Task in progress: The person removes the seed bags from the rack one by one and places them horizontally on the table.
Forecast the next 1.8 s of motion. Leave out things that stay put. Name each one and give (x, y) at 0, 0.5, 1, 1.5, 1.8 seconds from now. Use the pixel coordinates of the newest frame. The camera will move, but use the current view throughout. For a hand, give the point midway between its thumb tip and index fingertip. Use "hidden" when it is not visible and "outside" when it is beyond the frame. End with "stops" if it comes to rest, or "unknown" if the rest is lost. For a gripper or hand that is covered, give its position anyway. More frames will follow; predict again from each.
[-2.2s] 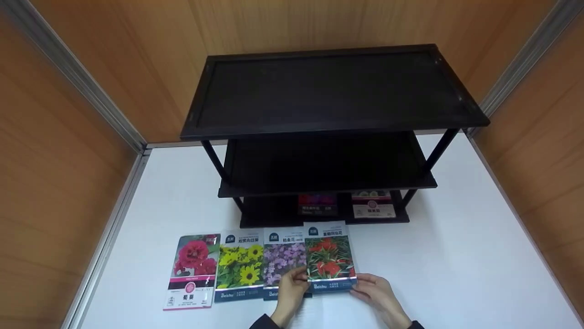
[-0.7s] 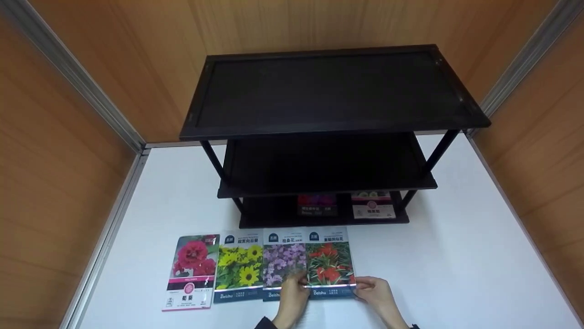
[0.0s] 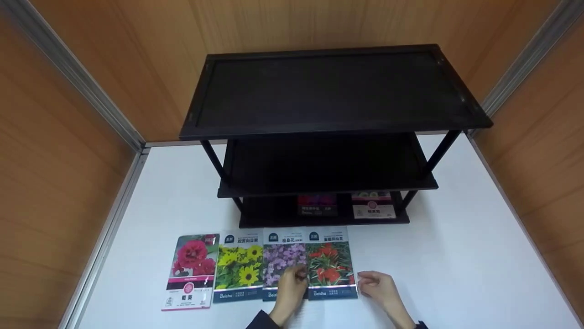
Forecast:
left hand: (301, 275) (299, 256) (300, 234) (300, 216) (300, 208)
right hand: (356, 282) (352, 262) (350, 242) (345, 225) (342, 216)

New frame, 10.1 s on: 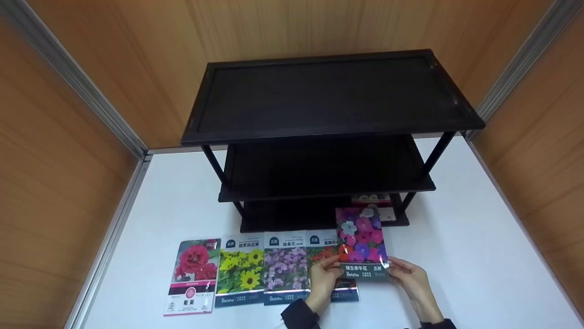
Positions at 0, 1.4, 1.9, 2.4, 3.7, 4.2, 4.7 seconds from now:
seed bag with pink and purple petunias: (361, 241) (368, 258) (372, 262) stops
left hand: (337, 265) (344, 281) (348, 284) (347, 285) (344, 285) (346, 267) (347, 247)
right hand: (385, 266) (392, 283) (395, 285) (395, 287) (397, 287) (396, 273) (396, 251)

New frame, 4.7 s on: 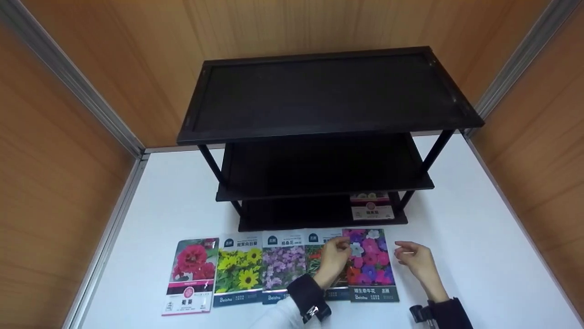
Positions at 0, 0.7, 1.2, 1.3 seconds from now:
left hand: (346, 246) (348, 228) (350, 218) (351, 215)
right hand: (394, 250) (391, 227) (391, 217) (390, 215)

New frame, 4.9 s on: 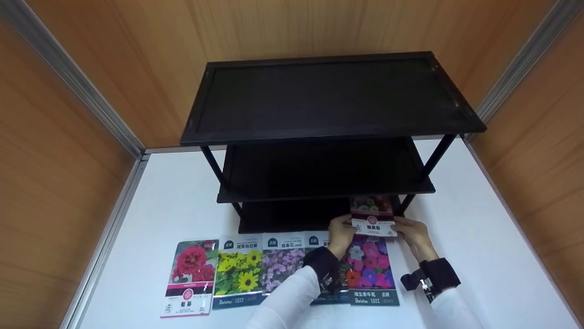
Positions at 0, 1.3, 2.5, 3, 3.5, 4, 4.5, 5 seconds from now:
pink-and-white seed bag with multicolored daisies: hidden (381, 225) (399, 246) (410, 255) (413, 258) (413, 261) stops

